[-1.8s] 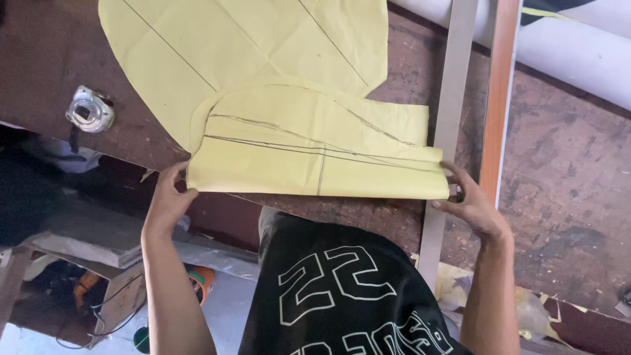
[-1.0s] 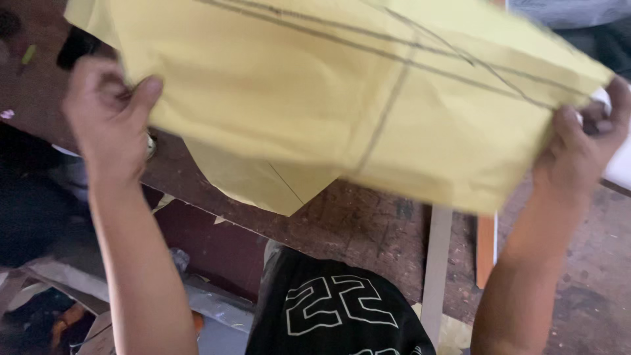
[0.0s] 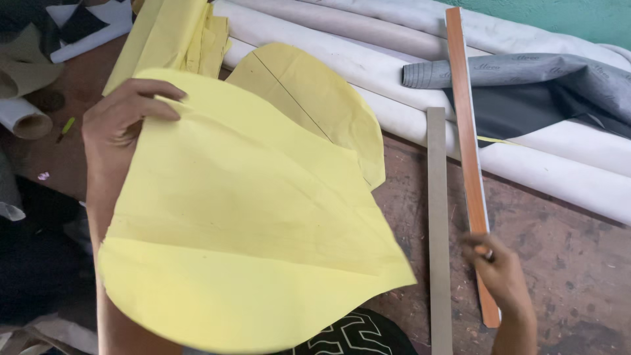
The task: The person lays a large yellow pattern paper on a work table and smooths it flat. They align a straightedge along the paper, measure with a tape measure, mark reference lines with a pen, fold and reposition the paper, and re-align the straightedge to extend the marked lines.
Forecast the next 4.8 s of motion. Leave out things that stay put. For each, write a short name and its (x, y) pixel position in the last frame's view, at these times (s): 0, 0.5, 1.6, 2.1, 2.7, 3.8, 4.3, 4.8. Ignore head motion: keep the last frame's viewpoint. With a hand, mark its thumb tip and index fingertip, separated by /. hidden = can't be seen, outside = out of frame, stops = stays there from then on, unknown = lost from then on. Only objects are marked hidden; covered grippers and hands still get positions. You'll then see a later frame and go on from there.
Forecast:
folded yellow pattern paper: (251, 217) (230, 213) (173, 158) (175, 213) (221, 209) (249, 168) (288, 177) (289, 191)
black pen with pale pink end: (485, 253) (319, 175) hidden hidden hidden (398, 58) (522, 74) (577, 94)
left hand: (192, 129)/(180, 119) (202, 123)/(201, 77) unknown
right hand: (464, 251)/(459, 239) (284, 186)/(290, 166) (362, 175)/(344, 163) (404, 224)/(394, 167) (411, 222)/(405, 229) (338, 55)/(351, 52) (467, 51)/(461, 50) (523, 62)/(505, 74)

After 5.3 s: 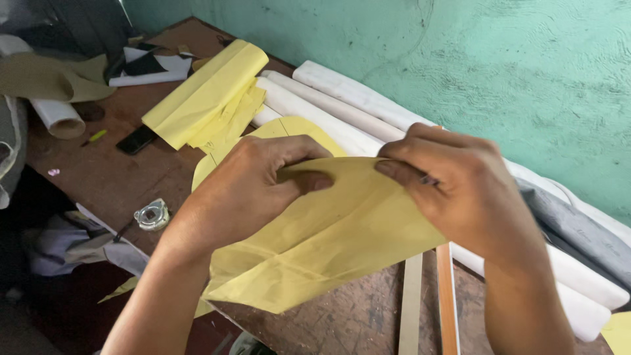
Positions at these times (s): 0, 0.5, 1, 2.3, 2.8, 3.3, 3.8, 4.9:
folded yellow pattern paper: (330, 232) (404, 209) (290, 270) (291, 268) (291, 268) (293, 268) (294, 271) (259, 251)
black pen with pale pink end: (427, 180) (401, 266) (392, 295) hidden hidden hidden hidden hidden
left hand: (317, 186)/(322, 169) (266, 222)/(258, 221) (274, 231)/(271, 224) (231, 256)/(219, 242) unknown
right hand: (385, 166)/(386, 158) (495, 172)/(499, 170) (382, 285)/(387, 288) (356, 299)/(367, 287) outside/(355, 320) outside/(364, 325) outside/(368, 327) (360, 298)/(365, 281)

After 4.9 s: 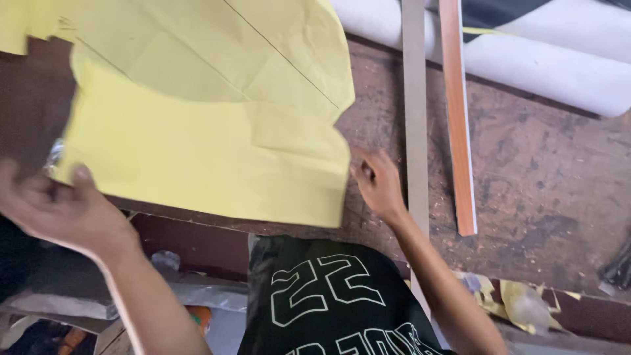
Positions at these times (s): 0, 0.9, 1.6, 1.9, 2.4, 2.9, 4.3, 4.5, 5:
folded yellow pattern paper: (212, 158) (164, 118) (251, 159) (253, 155) (255, 160) (246, 145) stops
long gray-beige straightedge: (416, 138) (416, 138) (416, 138) (416, 138) (416, 138) (408, 165) (373, 224) (376, 223) (378, 221)
black pen with pale pink end: hidden (348, 73) (376, 183) (377, 180) (380, 182) hidden hidden hidden hidden
left hand: (86, 179)/(44, 167) outside (273, 172)/(264, 151) (202, 191)/(184, 175) (190, 200)/(162, 180) (324, 167)/(324, 139) (343, 164)/(349, 130) stops
right hand: (352, 168)/(353, 146) (304, 86)/(307, 55) (360, 182)/(366, 174) (361, 180)/(369, 170) (365, 180)/(378, 163) (396, 205)/(429, 187) (322, 294)/(349, 285) stops

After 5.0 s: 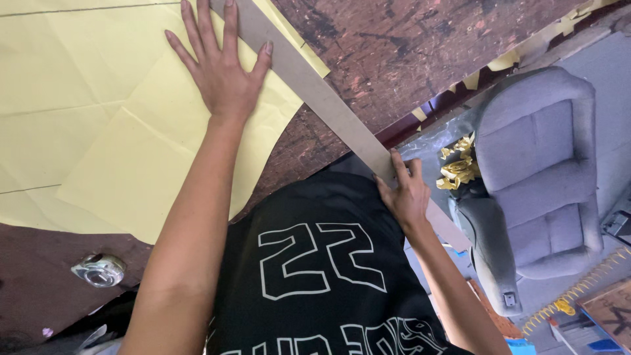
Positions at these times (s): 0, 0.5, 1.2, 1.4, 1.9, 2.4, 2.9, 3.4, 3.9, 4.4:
long gray-beige straightedge: (335, 115) (338, 118) (335, 115) (331, 112) (322, 99) stops
black pen with pale pink end: hidden hidden (402, 160) (388, 145) (344, 92) (364, 102) (362, 104) (363, 107) (369, 102) (328, 82)
left hand: (270, 47)/outside (269, 49)/outside (270, 47)/outside (270, 47)/outside (300, 84)/outside stops
right hand: (376, 178)/(393, 150) (370, 181)/(394, 150) (387, 161)/(388, 145) (383, 147)/(376, 129) (352, 98)/(343, 84) (344, 132)/(351, 103) (340, 141)/(349, 101) (341, 143)/(350, 103) (345, 130)/(351, 98) (334, 84)/(331, 75)

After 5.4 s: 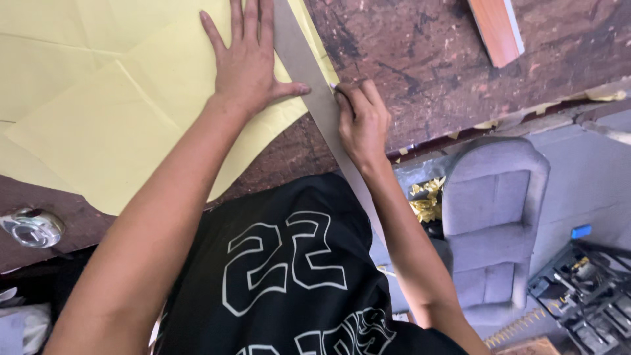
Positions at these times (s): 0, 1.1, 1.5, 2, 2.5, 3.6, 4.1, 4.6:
long gray-beige straightedge: (323, 106) (326, 111) (331, 120) (327, 114) (539, 62) outside stops
black pen with pale pink end: (338, 92) (355, 107) (359, 112) hidden hidden outside outside outside
left hand: (306, 94)/outside (307, 93)/outside (309, 93)/(267, 2) (302, 94)/outside (272, 56)/(250, 15) (277, 61)/(251, 16) (276, 52)/(253, 12) (275, 46)/(254, 3)
right hand: (340, 97)/(339, 87) (314, 21)/(308, 16) (365, 123)/(359, 114) (356, 205)/(378, 180) (488, 129)/(527, 110) outside unknown

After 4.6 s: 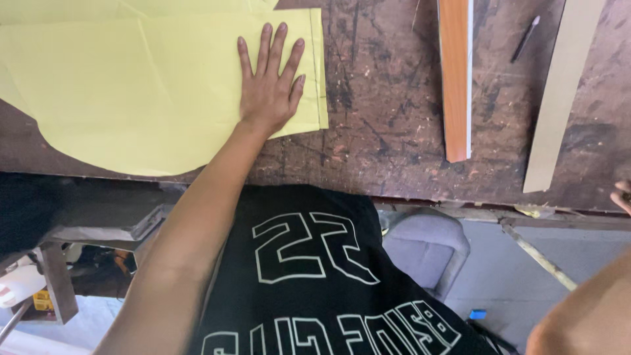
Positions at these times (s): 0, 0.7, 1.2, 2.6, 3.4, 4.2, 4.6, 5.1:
large black-handled scissors: hidden (334, 203) (322, 182) (318, 153) (309, 120) (309, 89) (368, 95) (396, 90)
left hand: (303, 77)/(301, 39) (304, 81)/(304, 54) (305, 85)/(301, 77) (304, 78)/(304, 41) (301, 76)/(297, 35) (303, 79)/(299, 36) (305, 77)/(300, 38) (126, 119)/(82, 100)
right hand: (602, 181)/(613, 179) (338, 239)/(340, 222) (325, 224)/(329, 205) (327, 197)/(330, 180) (320, 168)/(322, 155) (321, 142)/(324, 129) (363, 139)/(364, 135) (400, 135)/(415, 117)

